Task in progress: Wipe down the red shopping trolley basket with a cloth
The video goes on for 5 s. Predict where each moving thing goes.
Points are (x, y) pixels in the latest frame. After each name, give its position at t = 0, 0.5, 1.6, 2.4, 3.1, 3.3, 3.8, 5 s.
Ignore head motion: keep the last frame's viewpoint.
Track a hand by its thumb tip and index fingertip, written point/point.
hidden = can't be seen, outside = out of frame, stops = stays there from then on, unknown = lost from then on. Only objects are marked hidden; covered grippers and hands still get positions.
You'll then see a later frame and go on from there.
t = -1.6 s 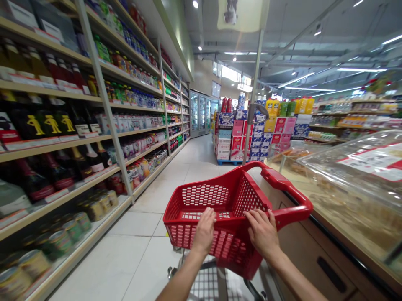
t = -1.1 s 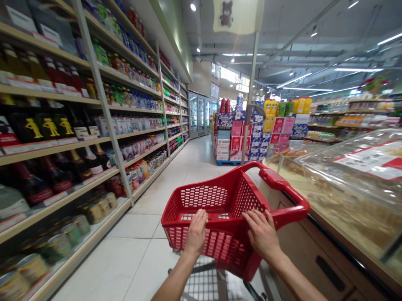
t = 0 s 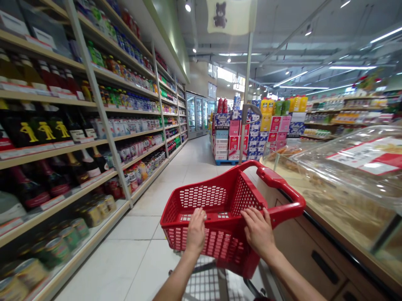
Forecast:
cream patterned cloth: (201, 217) (235, 218) (226, 226) (232, 218) (256, 213) (278, 204) (282, 201) (276, 200)
left hand: (205, 221)/(209, 214) (224, 206)/(237, 202) (218, 208)/(221, 202) (238, 217)/(240, 211) (240, 225)/(239, 209) (211, 222)/(211, 215) (209, 223)/(209, 225) (202, 228)/(203, 227)
right hand: (248, 223)/(240, 213) (232, 221)/(232, 206) (232, 222)/(226, 216) (239, 230)/(236, 209) (260, 209)/(257, 198) (276, 205)/(266, 197) (275, 205)/(269, 197) (272, 208)/(263, 198)

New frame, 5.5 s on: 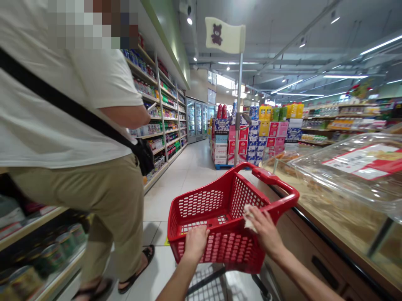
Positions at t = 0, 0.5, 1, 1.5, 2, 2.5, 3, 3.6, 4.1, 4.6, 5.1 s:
red shopping trolley: (220, 222) (224, 215) (226, 212) (224, 208) (223, 211) (216, 211) (218, 211) (226, 210) (225, 210) (223, 210) (222, 208)
cream patterned cloth: (250, 217) (229, 224) (230, 232) (239, 241) (257, 226) (248, 223) (213, 239) (220, 240) (220, 240) (219, 238) (225, 235)
left hand: (207, 230)/(206, 232) (203, 236)/(202, 236) (219, 256)/(221, 245) (216, 249)/(218, 237) (213, 251)/(221, 237) (209, 255)/(218, 241) (202, 250)/(211, 234) (208, 244)/(216, 235) (206, 249)/(214, 231) (207, 253)/(211, 230) (205, 248)/(210, 228)
right hand: (258, 222)/(248, 214) (237, 227)/(228, 219) (233, 243)/(226, 229) (237, 254)/(226, 243) (248, 238)/(248, 236) (252, 223)/(249, 218) (221, 243)/(214, 234) (229, 246)/(222, 239) (225, 242)/(217, 233) (226, 245)/(218, 237) (228, 241)/(221, 236)

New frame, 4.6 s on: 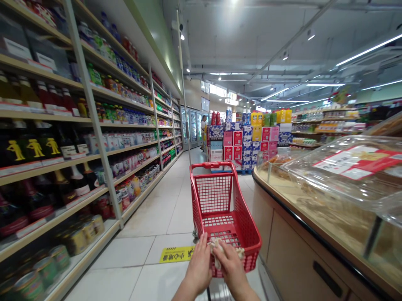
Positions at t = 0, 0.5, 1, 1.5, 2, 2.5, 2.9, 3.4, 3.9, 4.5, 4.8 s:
cream patterned cloth: (219, 251) (225, 247) (227, 243) (247, 250) (238, 248) (222, 250) (239, 244) (221, 246) (228, 248) (243, 232) (239, 247)
left hand: (206, 269)/(210, 243) (205, 264)/(209, 241) (206, 267)/(212, 241) (213, 273)/(214, 244) (212, 274)/(214, 243) (213, 277)/(216, 244) (210, 275)/(215, 245) (208, 273)/(213, 244) (207, 280)/(213, 247) stops
right hand: (227, 258)/(218, 250) (228, 254)/(221, 248) (236, 257)/(230, 252) (250, 253)/(241, 245) (246, 252)/(236, 245) (238, 254)/(227, 242) (242, 256)/(238, 244) (234, 253)/(226, 244) (240, 255)/(231, 244) (252, 235)/(245, 224) (246, 261)/(240, 246)

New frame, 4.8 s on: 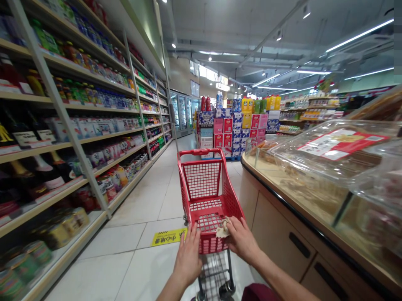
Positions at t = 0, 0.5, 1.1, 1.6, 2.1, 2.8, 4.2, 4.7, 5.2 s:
cream patterned cloth: (224, 228) (231, 225) (237, 222) (217, 228) (215, 229) (224, 225) (242, 218) (217, 224) (230, 218)
left hand: (193, 262)/(199, 231) (199, 261)/(203, 230) (199, 257)/(204, 230) (198, 253)/(205, 230) (200, 254)/(207, 230) (206, 255)/(211, 230) (203, 262)/(207, 231) (202, 261)/(207, 231) (205, 257)/(210, 231)
right hand: (231, 240)/(225, 228) (237, 232)/(231, 222) (237, 231)/(229, 222) (231, 234)/(222, 224) (231, 234)/(221, 226) (236, 234)/(226, 224) (244, 230)/(233, 220) (228, 232)/(218, 225) (235, 230)/(227, 221)

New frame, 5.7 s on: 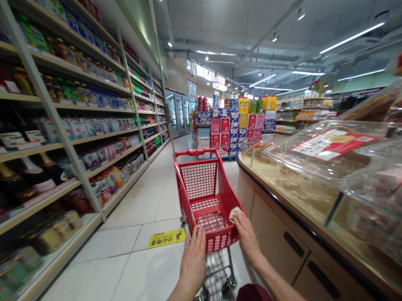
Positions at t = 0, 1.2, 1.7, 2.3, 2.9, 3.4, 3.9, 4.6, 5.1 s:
red shopping trolley: (207, 201) (204, 201) (202, 209) (198, 217) (199, 217) (198, 217) (201, 214) stops
cream patterned cloth: (235, 215) (232, 214) (251, 220) (250, 215) (220, 209) (234, 212) (245, 212) (182, 215) (162, 211)
left hand: (201, 258)/(205, 231) (213, 233)/(210, 234) (197, 225)/(197, 209) (190, 236)/(193, 214) (196, 236)/(199, 214) (196, 236)/(198, 214) (198, 237)/(199, 215) (180, 216)/(185, 206) (165, 213)/(169, 202)
right hand: (237, 229)/(228, 218) (242, 227)/(233, 218) (258, 231)/(249, 219) (251, 230)/(242, 214) (236, 229)/(224, 214) (244, 228)/(232, 212) (244, 224)/(236, 209) (232, 227)/(226, 216) (234, 230)/(227, 220)

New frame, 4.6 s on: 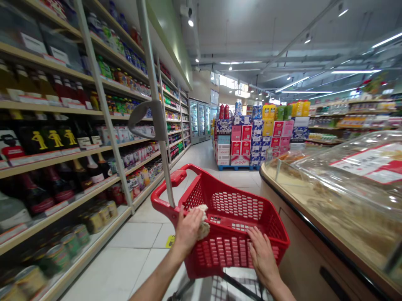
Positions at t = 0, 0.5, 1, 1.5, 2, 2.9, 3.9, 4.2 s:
red shopping trolley: (221, 224) (222, 225) (223, 222) (221, 222) (219, 220) (217, 218) (215, 217) (213, 218)
cream patterned cloth: (201, 221) (184, 213) (193, 214) (215, 221) (224, 228) (220, 225) (240, 221) (232, 225)
left hand: (199, 221)/(204, 212) (186, 215)/(190, 206) (197, 216)/(200, 208) (211, 223)/(217, 216) (219, 228)/(226, 222) (216, 225)/(223, 219) (201, 216)/(203, 215) (201, 217)/(203, 216)
right hand: (252, 244)/(246, 231) (254, 248)/(247, 235) (264, 247)/(259, 233) (270, 245)/(266, 233) (266, 242)/(261, 232) (268, 243)/(263, 232) (240, 226)/(237, 221) (242, 233)/(234, 224)

